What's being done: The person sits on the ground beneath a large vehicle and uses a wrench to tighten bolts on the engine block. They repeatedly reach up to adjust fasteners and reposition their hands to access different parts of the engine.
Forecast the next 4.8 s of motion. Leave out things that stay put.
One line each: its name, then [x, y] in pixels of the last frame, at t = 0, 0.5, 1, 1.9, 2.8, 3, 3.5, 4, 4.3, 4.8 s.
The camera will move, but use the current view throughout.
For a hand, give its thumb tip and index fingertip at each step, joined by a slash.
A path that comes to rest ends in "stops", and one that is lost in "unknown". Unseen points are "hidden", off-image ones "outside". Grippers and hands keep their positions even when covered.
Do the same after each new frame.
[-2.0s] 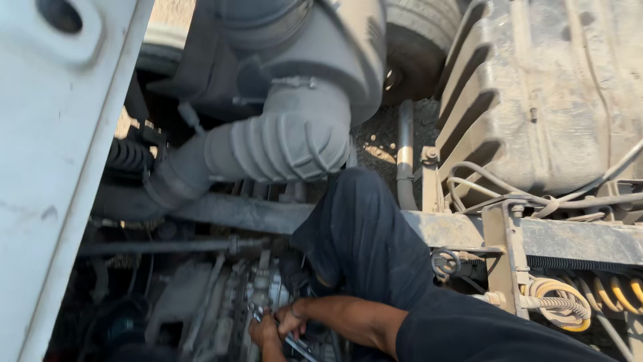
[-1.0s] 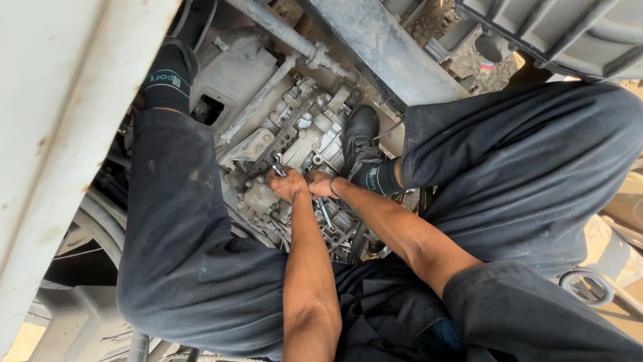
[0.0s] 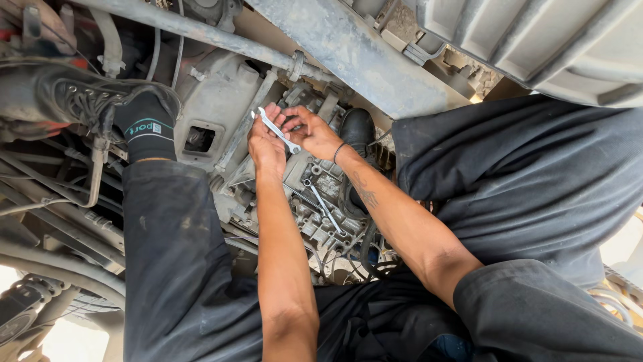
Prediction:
small silver open-end wrench: [278, 131] [280, 78] [287, 63] [290, 65] stops
left hand: [256, 112]/[272, 103] [291, 68]/[284, 59] [293, 65]/[298, 69] [294, 66]/[296, 67] [295, 67]/[298, 67] [294, 65]/[297, 63] [295, 65]/[297, 65] [295, 65]/[297, 64] [295, 64]/[298, 61] [293, 64]/[290, 69]
right hand: [285, 136]/[281, 113] [303, 59]/[311, 55] [302, 70]/[302, 66] [301, 52]/[302, 49] [301, 58]/[304, 56] [303, 55]/[302, 54] [303, 58]/[302, 54] [300, 60]/[302, 55] [302, 61]/[303, 59] [299, 65]/[301, 55]

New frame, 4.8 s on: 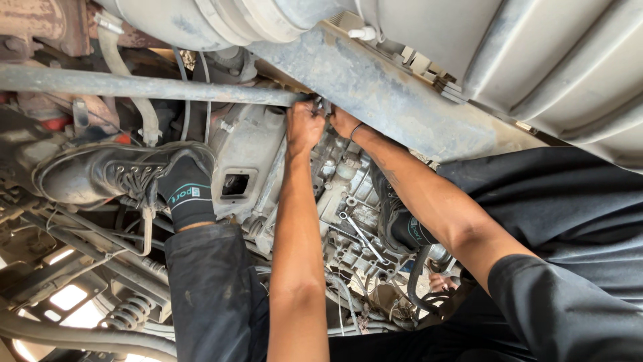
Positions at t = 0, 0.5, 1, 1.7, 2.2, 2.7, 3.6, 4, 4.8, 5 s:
left hand: [319, 108]/[316, 113] [318, 97]/[316, 88] [315, 102]/[313, 100] [316, 99]/[313, 95] [316, 99]/[313, 96] [317, 104]/[313, 96] [315, 103]/[312, 103] [316, 107]/[315, 110] [314, 105]/[312, 96] [315, 103]/[312, 91]
right hand: [325, 111]/[326, 99] [325, 109]/[326, 92] [332, 119]/[331, 108] [327, 115]/[329, 97] [329, 111]/[328, 91] [330, 113]/[328, 95] [323, 111]/[328, 94] [329, 108]/[331, 84] [324, 111]/[325, 93] [321, 112]/[321, 94]

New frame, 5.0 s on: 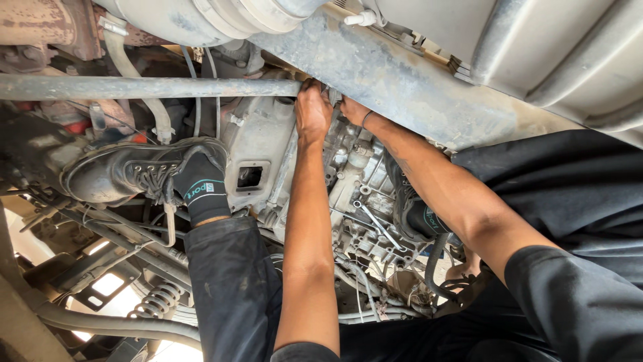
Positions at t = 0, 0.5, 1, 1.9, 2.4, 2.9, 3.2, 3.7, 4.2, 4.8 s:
right hand: [331, 99]/[330, 80] [332, 96]/[332, 69] [333, 99]/[331, 80] [341, 101]/[339, 79] [339, 102]/[341, 74] [337, 100]/[341, 81] [339, 99]/[340, 85] [340, 103]/[340, 89] [340, 101]/[339, 82] [341, 105]/[341, 88]

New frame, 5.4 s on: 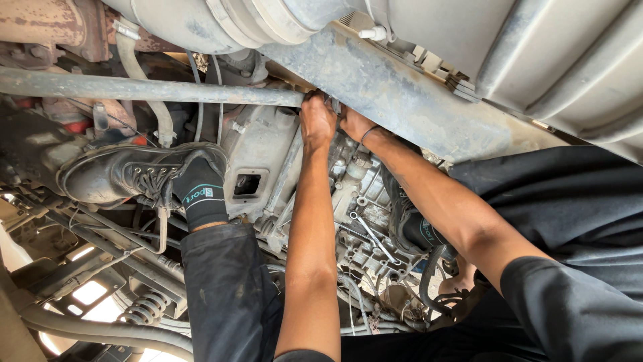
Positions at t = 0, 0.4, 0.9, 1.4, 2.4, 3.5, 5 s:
small silver open-end wrench: hidden hidden [302, 123] [308, 189] [331, 181] [319, 204] [336, 196]
short steel bolt: hidden hidden hidden [328, 169] [360, 167] [366, 164] [368, 140]
left hand: [328, 103]/[326, 101] [329, 100]/[326, 91] [308, 121]/[309, 123] [320, 177]/[324, 170] [347, 172]/[351, 162] [354, 202]/[352, 197] [346, 190]/[357, 176]
right hand: [340, 112]/[338, 97] [342, 111]/[342, 107] [346, 115]/[344, 109] [339, 174]/[329, 168] [370, 171]/[365, 159] [373, 145]/[383, 141] [364, 93]/[375, 101]

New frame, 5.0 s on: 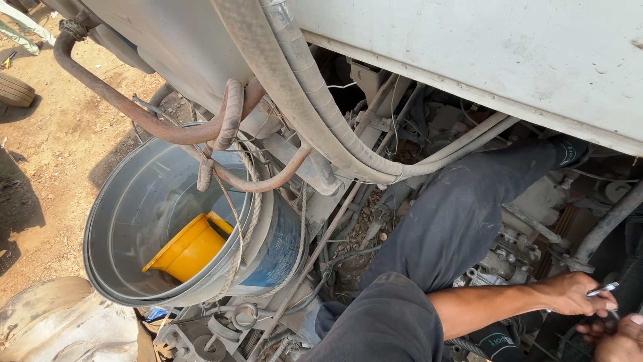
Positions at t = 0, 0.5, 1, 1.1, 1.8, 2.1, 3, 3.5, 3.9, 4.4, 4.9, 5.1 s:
small silver open-end wrench: [601, 291] [597, 288] [568, 290] [570, 285] [615, 320] [593, 315] [480, 260] [485, 266] [482, 253] [494, 203] [483, 224] [480, 224]
short steel bolt: [617, 315] [614, 311] [603, 304] [604, 303] [613, 318] [616, 324] outside hidden hidden hidden hidden hidden
left hand: outside/[631, 314] outside/[610, 312] [636, 294]/[596, 308] [641, 299]/[595, 308] [623, 332]/[634, 329] [615, 328]/[632, 343] [502, 268]/[499, 270] [510, 276]/[508, 275] [496, 256]/[487, 253] [506, 207]/[511, 207] [500, 213]/[499, 209] [496, 213]/[494, 206]
right hand: [633, 311]/[604, 312] [628, 308]/[615, 307] [602, 301]/[608, 300] [604, 304]/[610, 303] [622, 327]/[609, 341] [633, 324]/[609, 307] outside outside unknown

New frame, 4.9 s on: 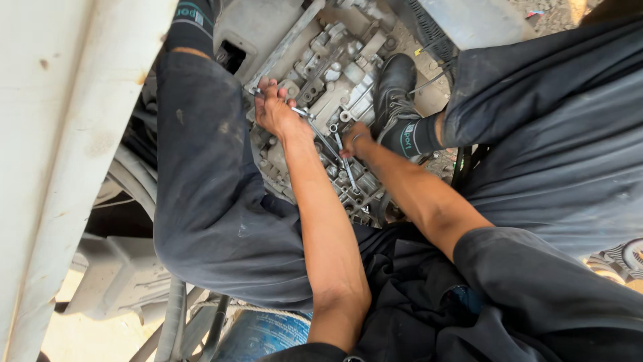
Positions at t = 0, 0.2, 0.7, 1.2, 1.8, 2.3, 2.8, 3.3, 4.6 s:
small silver open-end wrench: [283, 104] [284, 105] [283, 104] [287, 103] [297, 103] [299, 105] [300, 103] [298, 101] [309, 44]
long steel ring spanner: [327, 144] [327, 144] [320, 136] [359, 73] [370, 24] [364, 29] [343, 61] [365, 32] [343, 67]
left hand: [271, 83]/[266, 79] [270, 86]/[264, 80] [267, 86]/[262, 82] [276, 81]/[272, 78] [282, 81]/[282, 77] [288, 83]/[287, 79] [291, 78]/[288, 75] [287, 72]/[286, 68] [303, 49]/[308, 29]
right hand: [339, 145]/[343, 144] [339, 147]/[341, 143] [318, 148]/[326, 144] [352, 55]/[348, 67] [356, 14]/[358, 19] [350, 21]/[354, 20] [335, 54]/[335, 45] [351, 19]/[355, 24] [342, 46]/[340, 44]

